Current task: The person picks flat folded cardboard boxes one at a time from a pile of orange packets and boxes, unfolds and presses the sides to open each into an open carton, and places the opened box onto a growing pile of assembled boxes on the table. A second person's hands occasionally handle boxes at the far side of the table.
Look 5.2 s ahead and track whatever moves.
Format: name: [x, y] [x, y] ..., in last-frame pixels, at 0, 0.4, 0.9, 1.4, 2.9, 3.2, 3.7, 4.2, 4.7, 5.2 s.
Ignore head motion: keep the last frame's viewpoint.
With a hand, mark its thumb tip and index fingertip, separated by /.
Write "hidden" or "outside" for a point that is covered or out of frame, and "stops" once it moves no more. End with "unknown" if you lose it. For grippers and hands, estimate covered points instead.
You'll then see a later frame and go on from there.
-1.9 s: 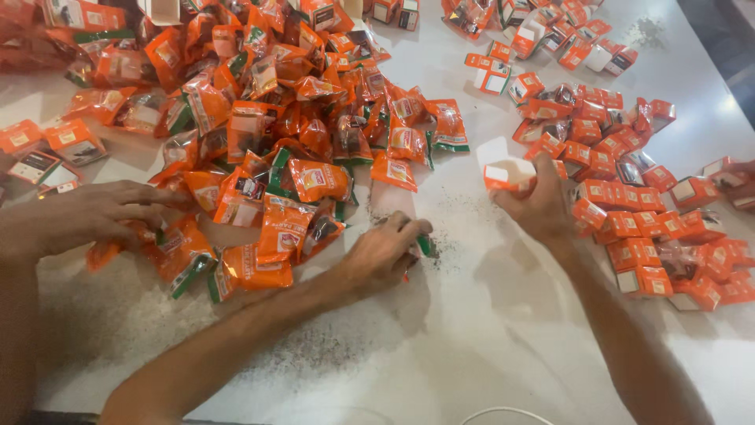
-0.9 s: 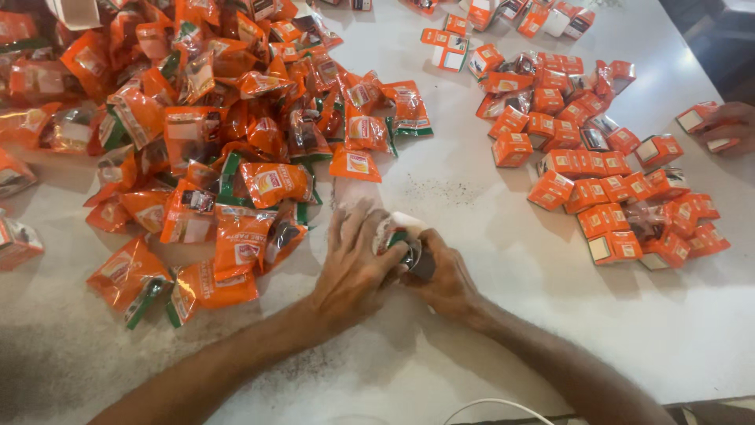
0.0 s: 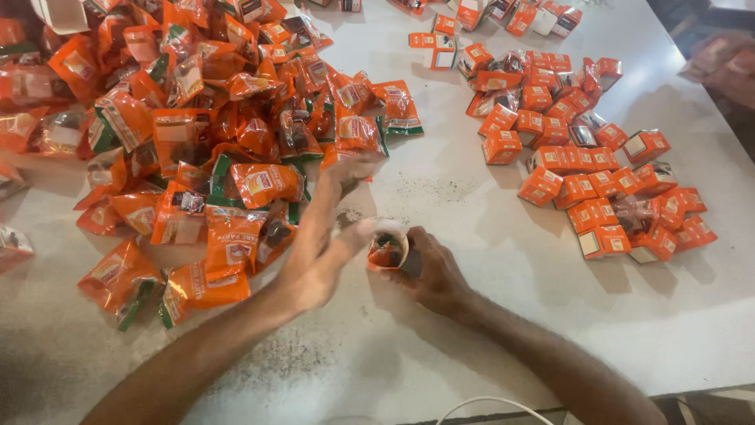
small orange carton: [389, 250] [391, 251] [400, 243] [396, 248] [479, 133] stops
small orange carton: hidden hidden hidden hidden outside outside [420, 215] [402, 223] [389, 235] [397, 247]
orange and green packet: [349, 158] [349, 158] [349, 158] [349, 158] [349, 158] [349, 158] [349, 158] [359, 190] [361, 211] [385, 241]
left hand: [366, 227]/[379, 184] [380, 236]/[388, 215] [393, 253]/[377, 234] [388, 249]/[396, 221] outside [268, 15]/outside [383, 234]/[411, 217] [359, 207]/[365, 168] [361, 233]/[358, 215] [381, 253]/[383, 225]
right hand: [381, 276]/[396, 245] [384, 274]/[401, 244] [391, 269]/[393, 228] [393, 264]/[391, 232] [404, 231]/[420, 182] [402, 232]/[412, 188] [410, 238]/[415, 196] [394, 246]/[406, 206] [388, 257]/[397, 224] [384, 261]/[391, 229]

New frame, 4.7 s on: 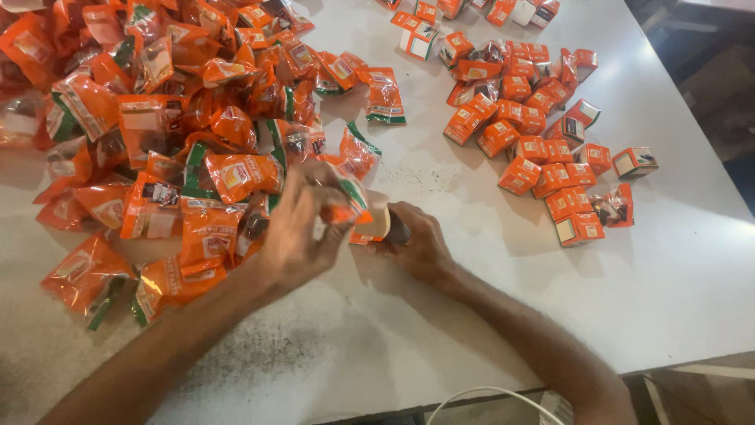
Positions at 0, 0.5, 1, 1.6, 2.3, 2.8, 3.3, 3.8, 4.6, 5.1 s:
small orange carton: [375, 224] [384, 236] [371, 229] [368, 220] [365, 223] [372, 225] [373, 226] [373, 227] [445, 35] [417, 12]
orange and green packet: [348, 201] [371, 231] [357, 228] [363, 221] hidden hidden hidden hidden hidden hidden
small orange carton: [414, 34] [414, 34] [414, 34] [414, 34] [414, 34] [414, 34] [414, 34] [414, 34] [414, 34] [397, 36]
left hand: [348, 223]/[345, 205] [367, 243]/[369, 215] [359, 252]/[364, 218] [365, 217]/[362, 198] [363, 214]/[351, 210] [364, 240]/[370, 219] [360, 239]/[364, 226] [354, 246]/[359, 236] [362, 237]/[368, 210] [366, 223]/[361, 168]
right hand: [374, 246]/[382, 214] [370, 250]/[377, 219] [369, 250]/[374, 222] [365, 247]/[387, 205] [367, 245]/[374, 216] [367, 244]/[389, 209] [366, 245]/[389, 211] [363, 247]/[382, 202] [435, 81]/[448, 34] [385, 54]/[392, 14]

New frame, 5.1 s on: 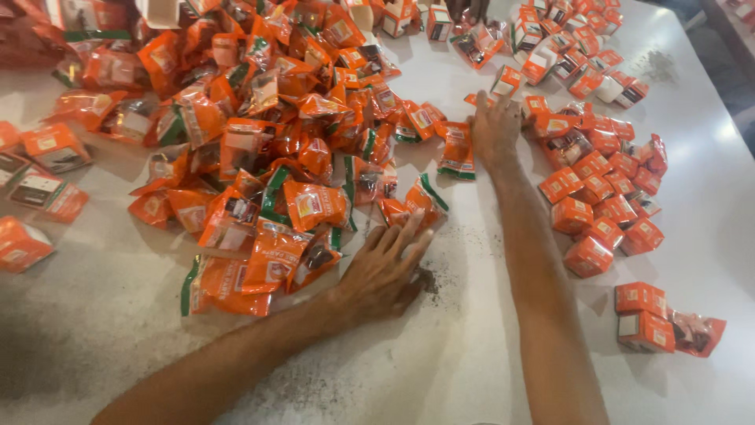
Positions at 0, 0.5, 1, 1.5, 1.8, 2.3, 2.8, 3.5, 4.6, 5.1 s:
small orange carton: [481, 103] [480, 236] [438, 268] [428, 284] [423, 287] [419, 284] [424, 292] [428, 287] hidden hidden
orange and green packet: [418, 203] [416, 242] [435, 295] [422, 291] [419, 282] hidden hidden hidden hidden hidden
orange and green packet: [316, 257] [316, 257] [316, 257] [316, 257] [316, 257] [316, 257] [316, 257] [316, 257] [357, 236] [373, 238]
heap of orange packets: [265, 130] [265, 130] [265, 130] [265, 130] [265, 130] [265, 130] [265, 130] [265, 130] [270, 130] [292, 125]
left hand: [420, 283]/[427, 229] [418, 253]/[418, 229] [418, 306]/[436, 291] [422, 294]/[425, 280] [416, 279]/[411, 252] [406, 273]/[408, 272] [415, 275]/[424, 262] [407, 300]/[415, 293] [323, 244]/[283, 160] unknown
right hand: [465, 116]/[480, 82] [484, 234]/[494, 216] [448, 295]/[435, 264] [410, 316]/[428, 267] [412, 309]/[433, 262] [416, 306]/[416, 269] [417, 305]/[426, 282] [417, 302]/[441, 276] [452, 290]/[471, 223] [422, 293]/[443, 234]

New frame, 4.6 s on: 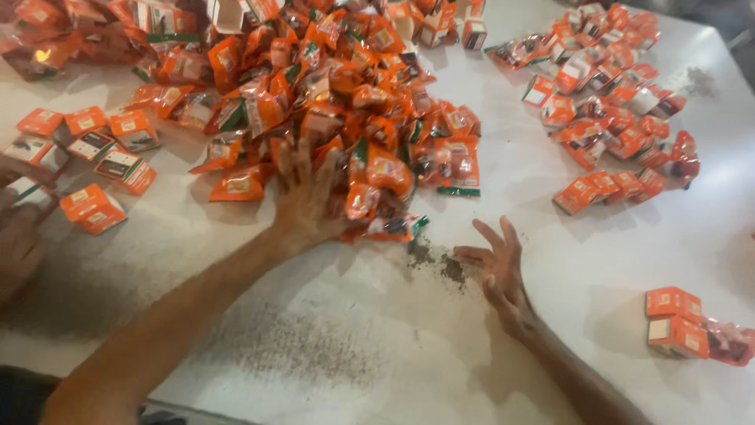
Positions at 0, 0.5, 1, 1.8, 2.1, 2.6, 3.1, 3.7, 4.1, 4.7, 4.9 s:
small orange carton: hidden hidden hidden hidden hidden hidden outside [462, 236] [483, 251] [475, 286] [458, 278]
orange and green packet: [395, 227] [411, 228] [411, 228] [411, 228] [411, 228] [411, 228] [411, 228] [422, 239] [429, 246] [452, 286] [450, 274]
heap of orange packets: [324, 124] [343, 126] stops
right hand: [488, 278]/[507, 218] [457, 282]/[479, 228] [464, 273]/[484, 224] [458, 278]/[472, 233] [460, 275]/[472, 230] [460, 274]/[470, 233] [461, 272]/[466, 236] [440, 299]/[494, 241] [483, 272]/[492, 246] [455, 296]/[463, 267] [458, 293]/[461, 262]

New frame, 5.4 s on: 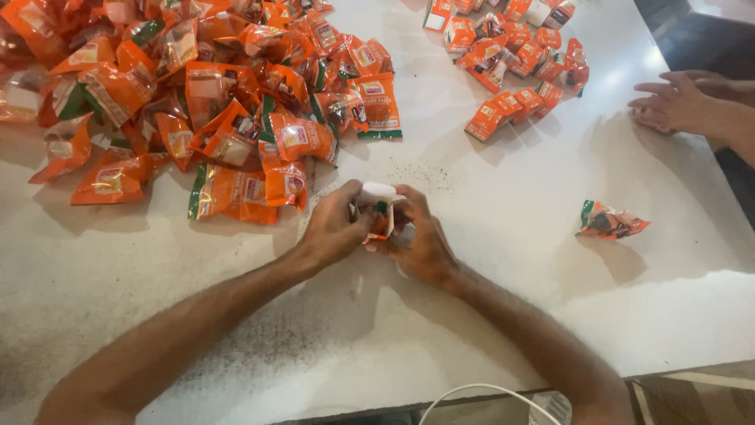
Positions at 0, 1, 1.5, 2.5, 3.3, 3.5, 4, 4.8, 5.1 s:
small orange carton: [377, 215] [384, 229] [376, 226] [465, 130] [529, 58] stops
heap of orange packets: [218, 89] [218, 89] [218, 89] [218, 89] [205, 70] [188, 62] [162, 31] [153, 28] [134, 31]
orange and clear packet: [485, 63] [485, 63] [485, 63] [485, 63] [419, 70] [426, 75] [426, 75] [487, 70] [487, 68]
left hand: [370, 212]/[360, 194] [368, 229]/[385, 206] [369, 238]/[372, 221] [366, 238]/[371, 211] [323, 199]/[319, 159] [281, 164]/[279, 135] [173, 124]/[175, 86] [318, 145]/[325, 112] [262, 122]/[256, 95]
right hand: [371, 248]/[394, 196] [367, 246]/[388, 211] [369, 248]/[396, 212] [456, 148]/[469, 116] [407, 98]/[426, 56] [353, 149]/[365, 100] [332, 84]/[300, 67] [519, 90]/[496, 71] [516, 86]/[490, 70]

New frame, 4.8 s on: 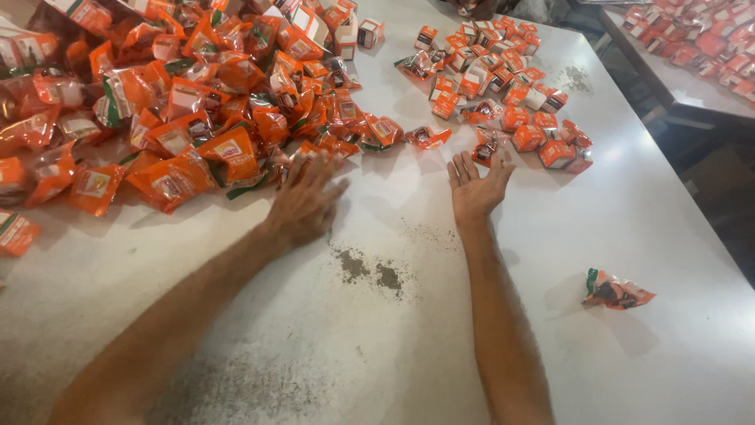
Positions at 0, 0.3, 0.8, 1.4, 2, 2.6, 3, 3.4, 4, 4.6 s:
small orange carton: hidden hidden hidden hidden hidden [379, 179] [421, 249] [396, 287] [394, 289] [379, 287]
orange and green packet: hidden hidden hidden hidden [375, 251] [381, 276] [361, 234] [360, 235] [383, 295] hidden
heap of orange packets: [206, 106] [189, 107] [216, 100] [225, 110] [235, 168] [218, 193] stops
left hand: [334, 206]/[343, 178] [286, 184]/[283, 161] [220, 118]/[202, 84] [297, 151]/[279, 111] [319, 114]/[276, 66] [366, 314]/[385, 276] [355, 264]/[365, 231] [357, 252]/[372, 220] [380, 299]/[387, 277] [374, 285]/[370, 279]
right hand: [519, 165]/[498, 147] [516, 162]/[493, 146] [506, 159]/[486, 142] [506, 157]/[488, 139] [420, 162]/[439, 132] [386, 183]/[404, 147] [410, 270]/[433, 230] [389, 309]/[397, 278] [375, 317]/[386, 278] [381, 313]/[387, 277]

